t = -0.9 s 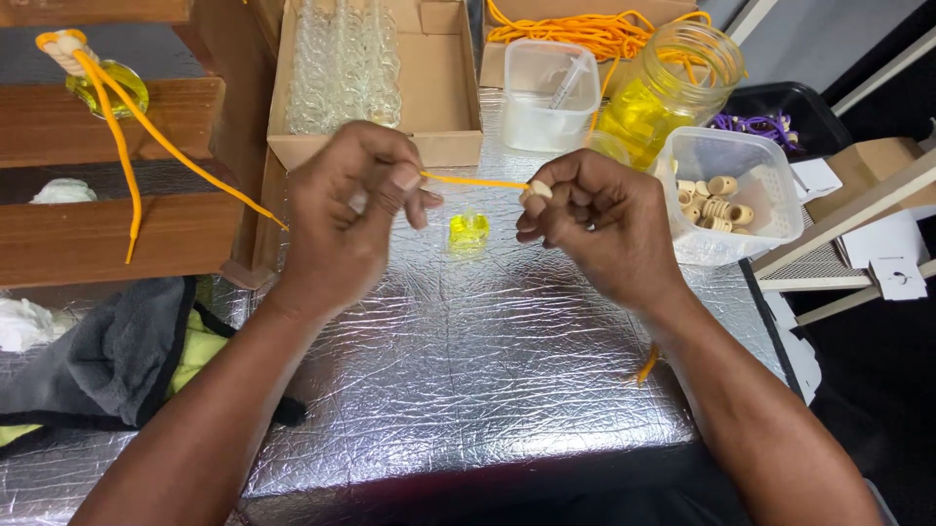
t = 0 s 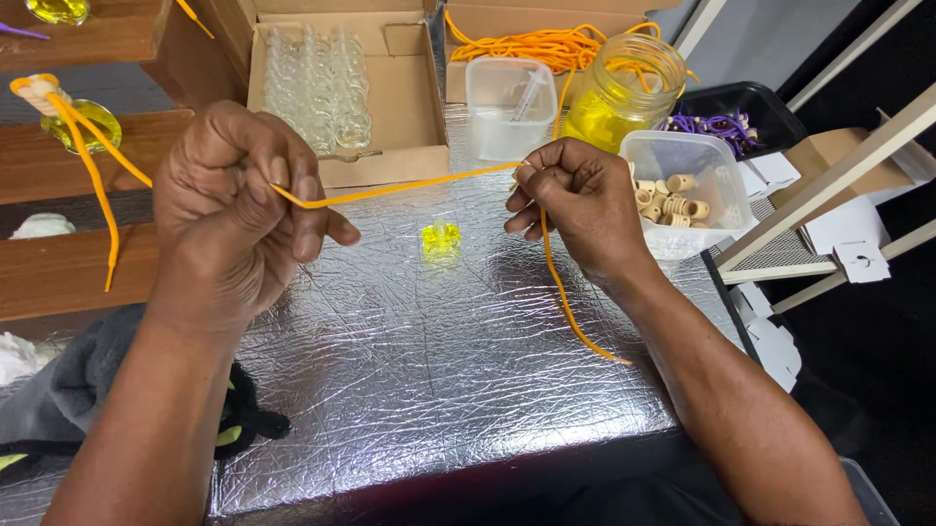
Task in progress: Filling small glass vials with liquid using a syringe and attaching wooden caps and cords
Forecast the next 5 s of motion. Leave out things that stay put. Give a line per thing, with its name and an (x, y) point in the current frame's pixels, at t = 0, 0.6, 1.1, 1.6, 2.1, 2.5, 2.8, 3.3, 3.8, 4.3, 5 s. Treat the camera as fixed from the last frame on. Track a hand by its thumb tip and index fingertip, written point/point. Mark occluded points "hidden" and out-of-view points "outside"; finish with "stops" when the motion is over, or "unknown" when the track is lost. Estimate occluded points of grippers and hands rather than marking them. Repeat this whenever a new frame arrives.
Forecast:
wooden cap: (524, 172) (492, 208) (467, 231) (468, 237) (430, 233) (320, 144) (313, 140) (304, 137) (455, 237) (485, 207) (468, 232)
orange cord: (475, 172) (501, 257) (499, 289) (479, 270) (469, 245) (407, 196) (404, 195) (394, 198) (459, 295) (479, 287) (492, 301)
left hand: (268, 178)/(271, 172) (432, 274)/(448, 258) (471, 253)/(468, 206) (473, 259)/(474, 220) (427, 238)/(437, 215) (331, 147)/(326, 129) (312, 155)/(320, 120) (316, 154)/(309, 116) (435, 243)/(462, 201) (443, 250)/(431, 193) (451, 257)/(464, 239)
right hand: (521, 171)/(521, 177) (491, 212)/(485, 209) (473, 243)/(471, 216) (471, 251)/(468, 218) (478, 236)/(448, 227) (489, 247)/(503, 280) (481, 248)/(488, 284) (476, 262)/(498, 292) (469, 258)/(464, 217) (481, 221)/(478, 201) (471, 235)/(451, 216)

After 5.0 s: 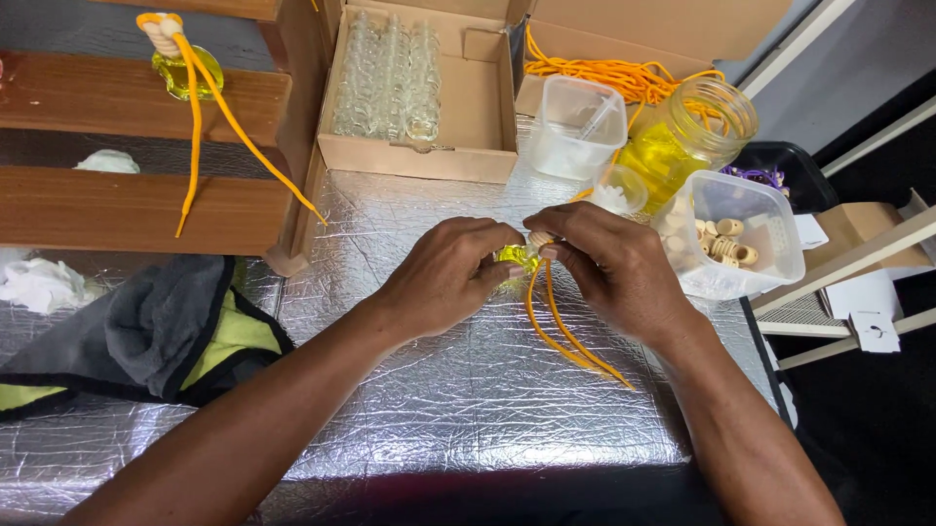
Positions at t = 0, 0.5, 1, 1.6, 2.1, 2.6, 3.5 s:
orange cord: (553, 310) (549, 313) (567, 329) (511, 308) (530, 301) (522, 302) (501, 301)
left hand: (511, 261)/(525, 246) (513, 261)/(521, 253) (515, 260)/(519, 247) (508, 262)/(516, 253) (511, 265)/(515, 262) stops
right hand: (541, 243)/(526, 221) (534, 253)/(517, 237) (527, 261)/(525, 223) (532, 257)/(529, 239) (530, 257)/(534, 247) (530, 264)/(533, 231) (530, 262)/(529, 233)

